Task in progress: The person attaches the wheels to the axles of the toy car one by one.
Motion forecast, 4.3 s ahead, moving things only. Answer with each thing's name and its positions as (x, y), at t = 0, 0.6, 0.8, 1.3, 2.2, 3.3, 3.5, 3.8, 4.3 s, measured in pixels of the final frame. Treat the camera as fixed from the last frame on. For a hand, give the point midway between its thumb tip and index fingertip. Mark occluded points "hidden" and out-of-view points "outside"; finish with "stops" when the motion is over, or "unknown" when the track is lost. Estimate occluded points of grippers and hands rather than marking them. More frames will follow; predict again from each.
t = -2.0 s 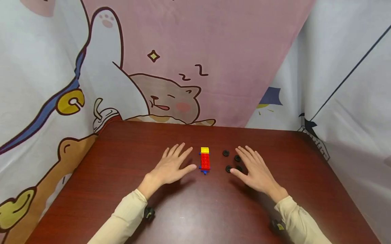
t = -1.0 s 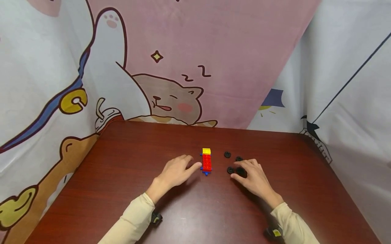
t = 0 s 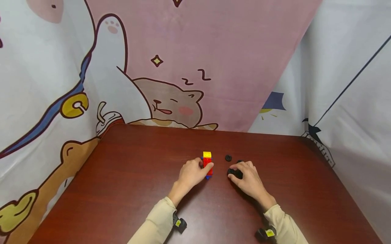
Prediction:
red, yellow and blue toy car: (208, 164) (207, 163) (207, 162) (205, 151) (206, 151) (208, 149) stops
black toy wheel: (230, 172) (230, 168) (230, 167) (227, 166) (218, 159) (216, 156) stops
left hand: (212, 166) (211, 166) (211, 165) (210, 155) (211, 154) stops
right hand: (234, 173) (233, 169) (234, 168) (230, 167) (222, 159) (218, 156) (218, 156) stops

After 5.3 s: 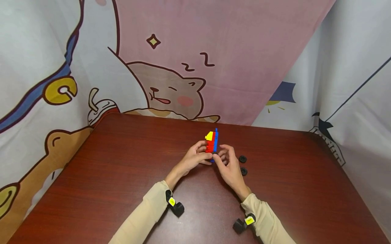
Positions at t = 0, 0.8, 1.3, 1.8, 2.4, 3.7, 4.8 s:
right hand: (221, 151) (219, 151) (219, 151) (219, 153) (218, 153) (228, 154) (253, 163)

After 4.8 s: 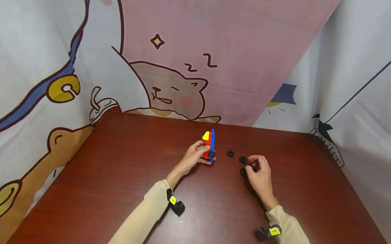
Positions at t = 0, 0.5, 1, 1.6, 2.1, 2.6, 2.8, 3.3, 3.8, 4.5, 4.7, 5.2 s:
black toy wheel: (244, 171) (245, 170) (243, 169) (248, 161) (242, 156) (244, 155) (244, 155) (238, 151) (229, 147) (223, 143) stops
right hand: (253, 163) (248, 170) (246, 168) (251, 160) (245, 156) (247, 155) (247, 154) (241, 150) (232, 146) (226, 142) stops

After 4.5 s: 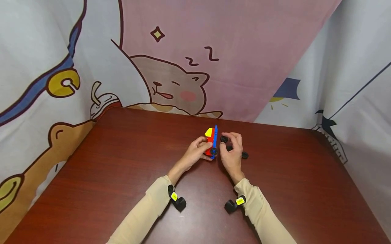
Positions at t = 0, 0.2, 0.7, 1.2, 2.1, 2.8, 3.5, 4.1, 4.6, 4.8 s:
red, yellow and blue toy car: (211, 142) (212, 142) (213, 142) (213, 143) (213, 143) (208, 150) stops
black toy wheel: (213, 151) (214, 151) (214, 152) (214, 153) (214, 154) (212, 157) (210, 161) stops
black toy wheel: (224, 139) (225, 138) (225, 137) (220, 135) (220, 135) (215, 140) (214, 141) (213, 140) hidden hidden
right hand: (227, 138) (228, 138) (227, 136) (223, 135) (223, 135) (218, 139) stops

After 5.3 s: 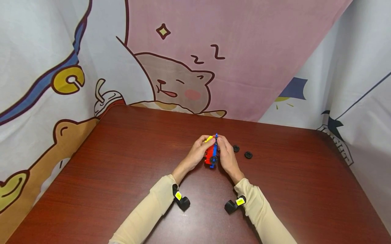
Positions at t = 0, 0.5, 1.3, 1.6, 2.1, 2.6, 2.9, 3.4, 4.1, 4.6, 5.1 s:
red, yellow and blue toy car: (211, 150) (211, 151) (211, 150) (211, 150) (212, 150) (212, 151) (211, 151) (216, 147) (216, 147) (214, 142) (215, 142)
black toy wheel: (213, 160) (213, 160) (214, 159) (214, 159) (215, 160) (216, 160) (215, 160) (217, 158) (218, 156) (218, 150) (218, 151)
black toy wheel: hidden hidden hidden hidden hidden hidden (218, 141) (222, 139) (222, 138) (220, 132) (221, 132)
right hand: (221, 137) (221, 137) (221, 137) (221, 137) (222, 137) (222, 137) (222, 137) (228, 134) (230, 134) (224, 140) (225, 139)

